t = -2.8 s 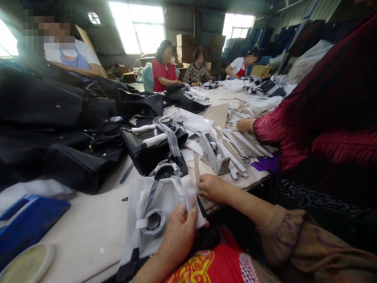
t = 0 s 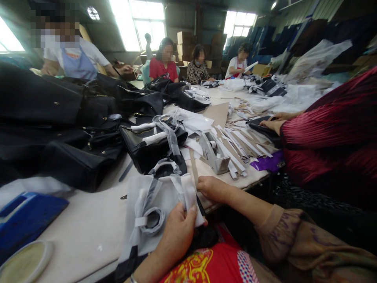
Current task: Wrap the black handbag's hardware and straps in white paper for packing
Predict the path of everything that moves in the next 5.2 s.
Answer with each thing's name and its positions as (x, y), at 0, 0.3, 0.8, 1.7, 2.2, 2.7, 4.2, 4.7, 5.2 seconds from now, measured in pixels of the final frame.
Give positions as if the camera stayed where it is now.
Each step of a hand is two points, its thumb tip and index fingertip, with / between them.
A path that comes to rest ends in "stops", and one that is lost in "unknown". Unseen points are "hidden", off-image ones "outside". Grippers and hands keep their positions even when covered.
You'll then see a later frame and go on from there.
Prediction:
brown and white paper strip: (194, 167) (195, 167) (196, 170) (196, 170) (194, 175) (198, 176) (209, 189) (199, 188) (194, 202)
white paper strip: hidden hidden (202, 169) (230, 160) (234, 168) hidden hidden hidden hidden
left hand: (198, 204)/(199, 209) (197, 204)/(200, 209) (196, 204)/(199, 209) (197, 204)/(199, 209) (194, 205)/(197, 208) (195, 205)/(198, 206) (197, 205)/(198, 208) (195, 208)/(198, 210) (186, 214)/(192, 217)
right hand: (201, 191)/(200, 193) (200, 191)/(200, 193) (206, 169)/(204, 171) (223, 154)/(218, 148) (189, 162)/(192, 160) (195, 159)/(191, 157) (200, 167)/(197, 163) (199, 189)/(200, 197) (201, 199)/(203, 207)

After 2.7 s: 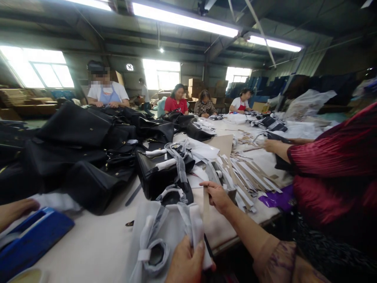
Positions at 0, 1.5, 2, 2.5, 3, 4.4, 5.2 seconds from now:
black handbag with paper-wrapped straps: (168, 244) (170, 245) (170, 247) (173, 248) (162, 255) stops
brown and white paper strip: (206, 206) (218, 221) (207, 219) (203, 234) hidden (201, 264) (202, 257)
left hand: (203, 239)/(206, 242) (206, 239)/(206, 244) (204, 241)/(207, 245) (195, 247)/(201, 253) (200, 249)/(202, 252) (198, 249)/(202, 261) (200, 248)/(196, 268)
right hand: (204, 188)/(199, 186) (208, 196)/(205, 192) (207, 220)/(208, 230) (210, 232)/(211, 242) (194, 244)/(192, 252) (190, 248)/(181, 245) (210, 258)/(204, 267)

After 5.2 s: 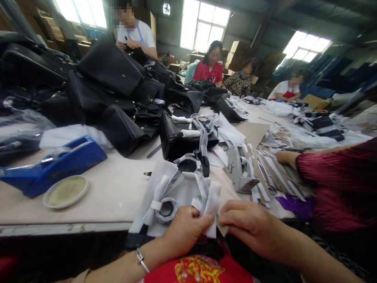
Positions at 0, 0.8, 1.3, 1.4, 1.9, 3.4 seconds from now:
brown and white paper strip: (223, 226) (199, 217) (198, 215) (196, 213) (199, 219) (199, 219)
left hand: (217, 216)/(207, 228) (212, 223)/(209, 232) (213, 220)/(209, 237) (214, 220)/(208, 237) (212, 225)/(208, 238) (211, 223)/(212, 242)
right hand: (228, 228)/(219, 232) (200, 217)/(199, 225) (204, 216)/(196, 212) (203, 217)/(201, 219) (200, 222)/(202, 224) (202, 220)/(206, 221)

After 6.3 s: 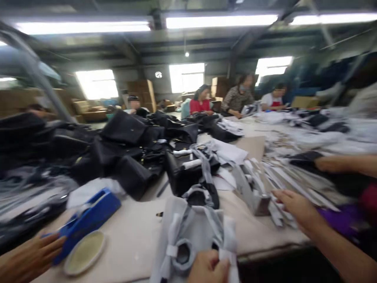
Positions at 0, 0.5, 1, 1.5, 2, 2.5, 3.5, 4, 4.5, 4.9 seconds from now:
black handbag with paper-wrapped straps: (194, 242) (196, 244) (197, 247) (198, 249) (197, 250) (197, 250) (198, 248) (198, 245) (198, 251) (198, 249)
brown and white paper strip: (227, 258) (228, 257) (229, 256) (230, 255) (227, 256) (228, 257) (229, 261) (228, 255) (232, 252) (226, 250)
small piece of clear tape: hidden hidden (274, 207) (246, 253) (229, 255) (230, 257) hidden hidden hidden hidden

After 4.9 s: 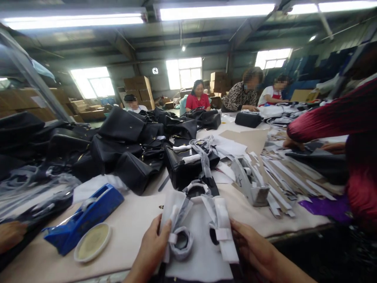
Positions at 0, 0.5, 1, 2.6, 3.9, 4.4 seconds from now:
black handbag with paper-wrapped straps: (197, 234) (219, 260) (202, 245) (201, 203) (199, 240) (197, 234)
right hand: (227, 220)/(215, 228) (250, 254)/(227, 242) (227, 210)/(224, 206) unknown

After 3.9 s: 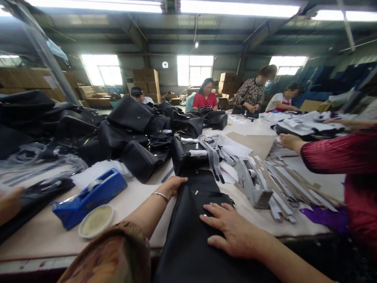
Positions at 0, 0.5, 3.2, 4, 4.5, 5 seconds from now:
black handbag with paper-wrapped straps: (200, 232) (199, 226) (191, 197) (198, 231) (199, 232) hidden
white tissue paper sheet: hidden hidden (238, 144) (187, 193) (190, 204) hidden
left hand: (191, 179)/(191, 183) (188, 179)/(186, 178) (196, 217)/(203, 199) (174, 204)/(178, 207) (175, 222)/(179, 225) (213, 195)/(215, 192)
right hand: (209, 243)/(199, 217) (206, 240)/(195, 214) (240, 139)/(242, 140) (216, 204)/(215, 208) (192, 210)/(187, 195) unknown

